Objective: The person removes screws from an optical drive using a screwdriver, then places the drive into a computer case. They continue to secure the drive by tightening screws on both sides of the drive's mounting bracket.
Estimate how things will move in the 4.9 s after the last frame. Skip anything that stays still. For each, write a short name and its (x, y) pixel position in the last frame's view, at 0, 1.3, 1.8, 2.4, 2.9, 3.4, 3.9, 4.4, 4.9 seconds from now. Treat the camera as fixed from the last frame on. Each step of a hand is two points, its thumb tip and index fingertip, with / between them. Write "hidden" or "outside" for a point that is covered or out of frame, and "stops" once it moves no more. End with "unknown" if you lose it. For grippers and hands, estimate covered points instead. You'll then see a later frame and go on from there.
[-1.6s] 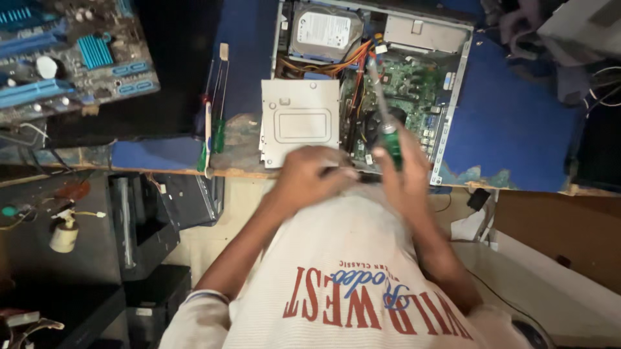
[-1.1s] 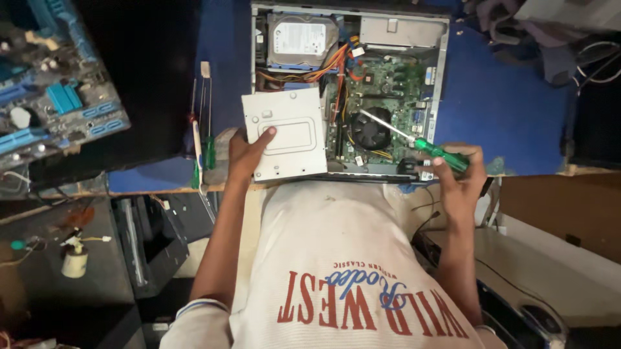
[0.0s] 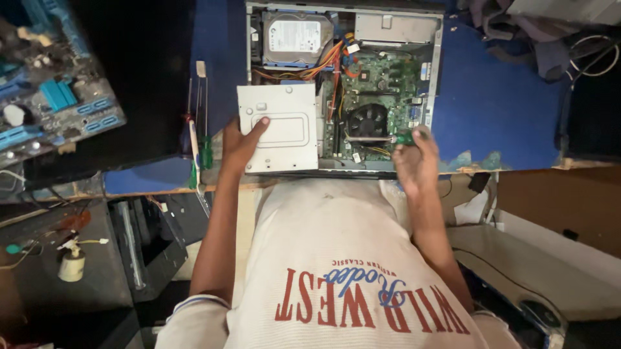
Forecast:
silver optical drive: (278, 128) (268, 134) (271, 131) (266, 129) (260, 138) (260, 144) (258, 153) (293, 141) (292, 136)
green-handled screwdriver: (390, 139) (456, 169) (452, 151) (450, 140) (460, 162) (454, 172) (425, 222) (373, 196) (338, 206)
small silver screw: hidden (349, 189) (350, 181) (350, 181) (350, 181) (347, 180) (336, 207) (325, 177) (302, 177)
small silver screw: hidden (310, 102) (318, 101) (332, 108) (346, 115) (352, 119) (342, 131) hidden hidden
left hand: (266, 118)/(258, 112) (248, 145)/(234, 109) (252, 143)/(240, 107) (262, 145)/(224, 107) (249, 152)/(222, 107) (253, 157)/(217, 107) (238, 159)/(227, 109) (293, 131)/(285, 111) (295, 124)/(271, 104)
right hand: (412, 132)/(414, 130) (574, 134)/(535, 166) (569, 118)/(532, 149) (561, 110)/(542, 135) (565, 142)/(518, 140) (526, 155)/(507, 160) (452, 242)/(431, 218) (389, 207)/(377, 193) (348, 219)/(339, 203)

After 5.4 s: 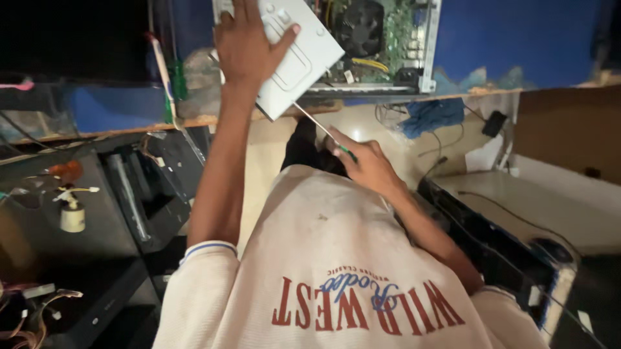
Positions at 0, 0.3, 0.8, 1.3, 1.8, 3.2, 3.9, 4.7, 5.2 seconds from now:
silver optical drive: (283, 54) (284, 51) (284, 48) (287, 45) stops
green-handled screwdriver: (334, 142) (333, 142) (333, 140) (335, 140) (341, 136) stops
small silver screw: (295, 104) (296, 100) (298, 96) (304, 95) (305, 94) stops
small silver screw: hidden hidden (332, 59) (337, 61) (341, 59) (345, 56) stops
left hand: (295, 31)/(253, 1) (296, 24)/(254, 2) (297, 21)/(263, 5) (303, 19)/outside (305, 22)/outside (309, 21)/(265, 2) (309, 20)/outside (310, 21)/outside (309, 20)/outside
right hand: (335, 152)/(328, 128) (346, 154)/(336, 139) (335, 154)/(336, 136) (346, 149)/(339, 144) (350, 146)/(347, 140) (352, 147)/(347, 139) (353, 148)/(346, 138) (355, 144)/(349, 137) (355, 147)/(353, 138)

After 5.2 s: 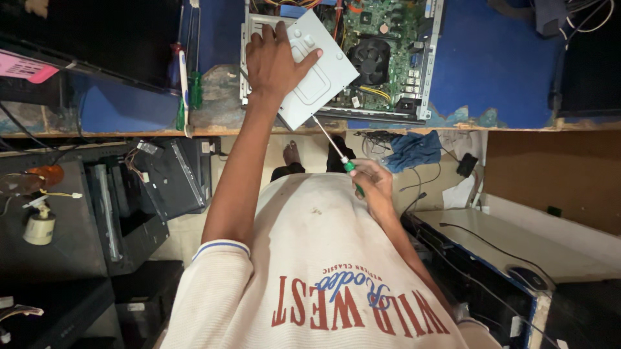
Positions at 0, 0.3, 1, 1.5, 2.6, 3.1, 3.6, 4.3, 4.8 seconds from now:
green-handled screwdriver: (343, 157) (343, 157) (345, 157) (342, 159) (346, 163) (360, 174) (367, 176) stops
left hand: (320, 53)/(280, 22) (320, 53)/(279, 22) (318, 52)/(277, 22) (304, 151)/(304, 151) (310, 122)/(316, 120) stops
right hand: (352, 168)/(350, 160) (353, 165)/(347, 163) (352, 169)/(350, 162) (353, 170)/(348, 164) (357, 180)/(357, 169) (373, 191)/(373, 182) (380, 193)/(380, 183) stops

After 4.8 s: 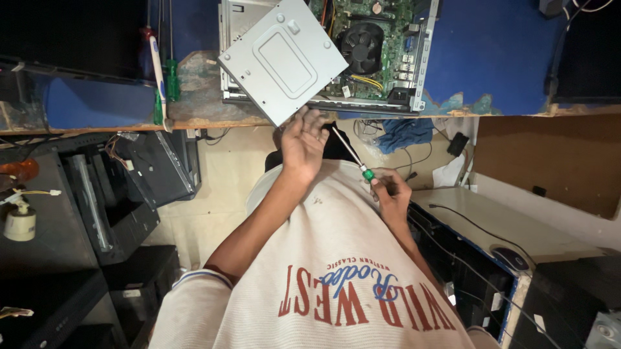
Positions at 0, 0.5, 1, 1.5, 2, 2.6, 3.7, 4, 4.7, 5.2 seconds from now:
silver optical drive: (283, 60) (276, 56) (272, 57) (272, 57) (270, 55) (271, 53) (274, 54) stops
green-handled screwdriver: (361, 165) (360, 166) (395, 176) (421, 200) (356, 158) (332, 132) (336, 131) (335, 129) (337, 128) (340, 126)
small silver screw: (333, 80) (323, 83) hidden hidden hidden (319, 85) stops
left hand: (297, 115)/(306, 108) (286, 116)/(301, 114) (428, 110)/(420, 105) (441, 72)/(440, 59) (300, 23)/outside (307, 19)/outside (312, 15)/outside (312, 16)/outside (315, 17)/outside (318, 18)/outside
right hand: (373, 180)/(373, 172) (373, 182)/(374, 173) (400, 192)/(401, 188) (423, 213)/(424, 209) (361, 172)/(360, 163) (339, 148)/(335, 139) (349, 143)/(332, 133) (337, 145)/(331, 126) (345, 139)/(337, 130) (346, 137)/(344, 128)

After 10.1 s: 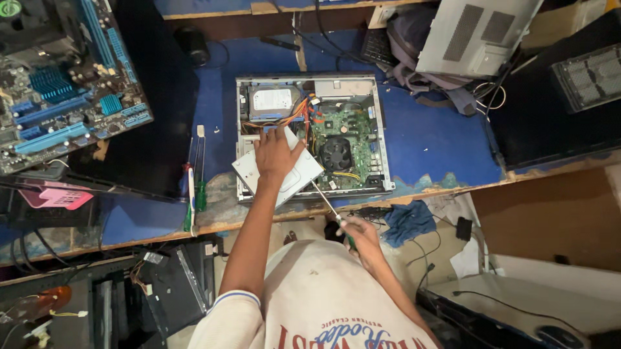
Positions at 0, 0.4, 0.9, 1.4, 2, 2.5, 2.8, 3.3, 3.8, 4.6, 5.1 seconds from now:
green-handled screwdriver: (338, 216) (336, 218) (338, 216) (339, 217) (338, 218) (371, 206) (365, 182) (362, 173) (366, 174) (373, 173) (458, 222)
left hand: (305, 141)/(281, 121) (306, 141)/(281, 122) (305, 140)/(282, 119) (313, 192)/(313, 190) (313, 183)/(316, 179) (309, 176)/(312, 173) (309, 171)/(310, 171) (305, 177)/(306, 173) (304, 179)/(307, 175) (332, 183)/(337, 184) (425, 169)/(423, 168)
right hand: (343, 223)/(340, 220) (339, 224)/(339, 222) (347, 220)/(337, 216) (343, 226)/(340, 215) (344, 225)/(340, 217) (371, 210)/(366, 214) (363, 184)/(358, 190) (361, 178)/(357, 184) (365, 180)/(360, 187) (373, 178)/(367, 185) (455, 222)/(441, 227)

